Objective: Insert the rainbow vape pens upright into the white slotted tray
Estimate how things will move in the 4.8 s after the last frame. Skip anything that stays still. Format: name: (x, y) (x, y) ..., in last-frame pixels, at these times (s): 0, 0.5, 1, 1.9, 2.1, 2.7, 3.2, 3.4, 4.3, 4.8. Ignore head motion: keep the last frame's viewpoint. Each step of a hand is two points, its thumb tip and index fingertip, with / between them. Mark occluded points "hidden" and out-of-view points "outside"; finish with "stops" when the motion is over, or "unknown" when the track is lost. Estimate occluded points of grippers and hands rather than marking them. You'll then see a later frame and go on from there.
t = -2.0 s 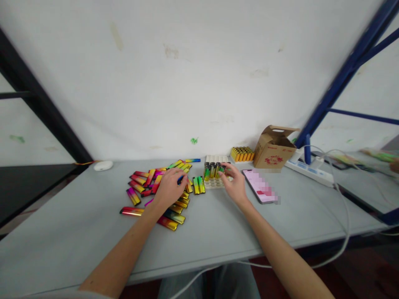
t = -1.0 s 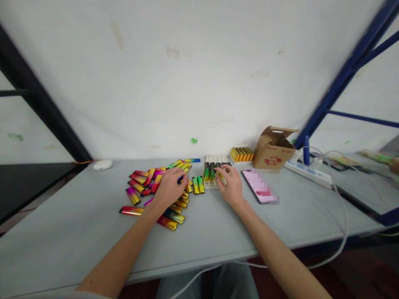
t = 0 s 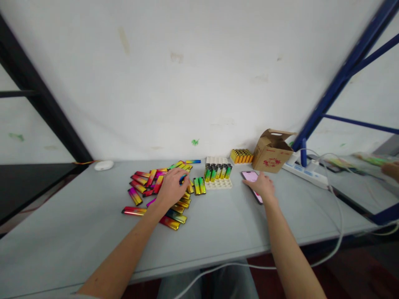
green and gold lighter: (197, 187) (197, 187) (197, 187) (197, 187) (197, 187) (198, 190) (201, 198) (201, 198) (218, 173) (225, 175)
right hand: (244, 181)/(259, 175) (245, 180)/(259, 177) (245, 180)/(258, 176) (216, 183)/(214, 174) (204, 197)/(199, 191) (198, 199)/(195, 196) (201, 209)/(199, 203) (201, 205)/(205, 200) (217, 175)/(214, 174) (222, 171)/(219, 170)

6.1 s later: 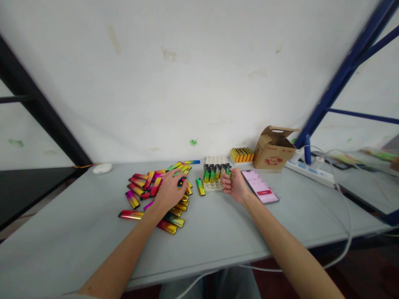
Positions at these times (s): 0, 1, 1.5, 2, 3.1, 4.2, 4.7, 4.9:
green and gold lighter: (201, 187) (201, 187) (201, 187) (201, 187) (201, 187) (203, 194) (215, 183) (219, 179)
right hand: (228, 170)/(229, 177) (224, 171)/(215, 172) (232, 163)/(225, 164) (224, 169)/(229, 164) (220, 176)/(220, 170) (202, 199)/(204, 194) (211, 181)/(212, 183) (218, 172)/(212, 179)

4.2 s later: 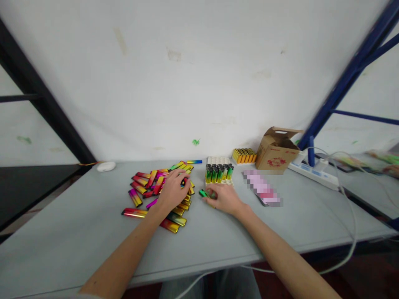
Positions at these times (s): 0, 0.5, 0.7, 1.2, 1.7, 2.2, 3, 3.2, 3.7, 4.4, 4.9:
green and gold lighter: (205, 194) (217, 183) (222, 179) (210, 182) (190, 180) (188, 180) (188, 180) (188, 181) (188, 181) (188, 180) (196, 181)
left hand: (188, 179)/(190, 179) (189, 179)/(190, 178) (191, 179)/(193, 179) (212, 192)/(210, 189) (192, 176)/(196, 175) (182, 169)/(193, 176) (187, 172)/(190, 183) (188, 173)/(191, 182) (189, 173)/(192, 181) (188, 172)/(193, 178) (202, 181)/(200, 178)
right hand: (204, 199)/(206, 194) (213, 181)/(214, 183) (220, 172)/(214, 179) (210, 184)/(204, 179) (234, 166)/(226, 168) (222, 180)/(227, 162) (217, 187)/(220, 172) (217, 187)/(220, 172) (217, 187)/(220, 173) (218, 187)/(220, 173) (224, 174)/(221, 168)

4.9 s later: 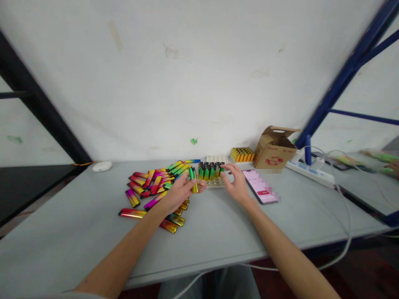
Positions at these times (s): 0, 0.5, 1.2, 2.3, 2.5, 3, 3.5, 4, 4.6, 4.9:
green and gold lighter: (194, 180) (203, 194) (212, 175) (220, 171) (220, 171) (221, 171) hidden hidden hidden hidden
left hand: (200, 180)/(198, 177) (211, 196)/(214, 194) (202, 185)/(204, 180) (178, 180)/(174, 178) (178, 179)/(175, 177) (191, 183)/(183, 187) (189, 182)/(183, 187) (176, 176)/(177, 172) (180, 178)/(179, 173) (176, 176)/(178, 170)
right hand: (222, 173)/(220, 167) (209, 184)/(206, 181) (220, 173)/(217, 171) (222, 172)/(221, 168) (222, 173)/(222, 168) (224, 172)/(222, 169) (225, 172)/(222, 170) (222, 175)/(220, 172) stops

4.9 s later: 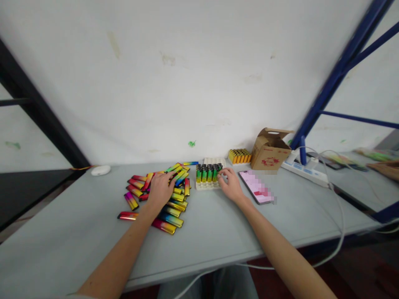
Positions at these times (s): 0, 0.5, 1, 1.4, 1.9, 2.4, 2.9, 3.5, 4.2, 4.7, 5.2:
green and gold lighter: (178, 176) (175, 178) (191, 178) (203, 186) (218, 178) (223, 176) stops
left hand: (174, 178)/(176, 173) (171, 180)/(176, 171) (186, 177)/(186, 168) (198, 186)/(197, 172) (192, 183)/(193, 174) (190, 181)/(191, 180) stops
right hand: (219, 176)/(218, 175) (220, 175)/(217, 175) (210, 185)/(210, 172) (201, 192)/(200, 186) (215, 179)/(213, 176) (226, 167)/(222, 178) (227, 169)/(226, 181) (223, 171)/(224, 180) (222, 174)/(222, 181) (221, 174)/(221, 181) (225, 167)/(220, 178)

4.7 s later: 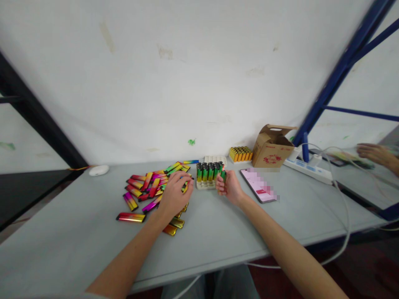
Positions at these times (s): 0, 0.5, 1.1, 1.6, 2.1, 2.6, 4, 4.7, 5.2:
green and gold lighter: (224, 177) (224, 176) (225, 174) (232, 168) (225, 169) (222, 172) stops
left hand: (192, 182)/(193, 182) (192, 181)/(193, 182) (191, 181)/(193, 182) (191, 180)/(192, 182) (186, 179)/(187, 180) (184, 180)/(185, 179) (175, 178)/(173, 172) (177, 179)/(177, 179) (178, 180)/(180, 178)
right hand: (223, 172)/(222, 180) (226, 165)/(221, 177) (225, 168)/(219, 169) (229, 166)/(225, 165) (223, 171)/(225, 166) (223, 172)/(225, 165) (214, 181)/(223, 163) stops

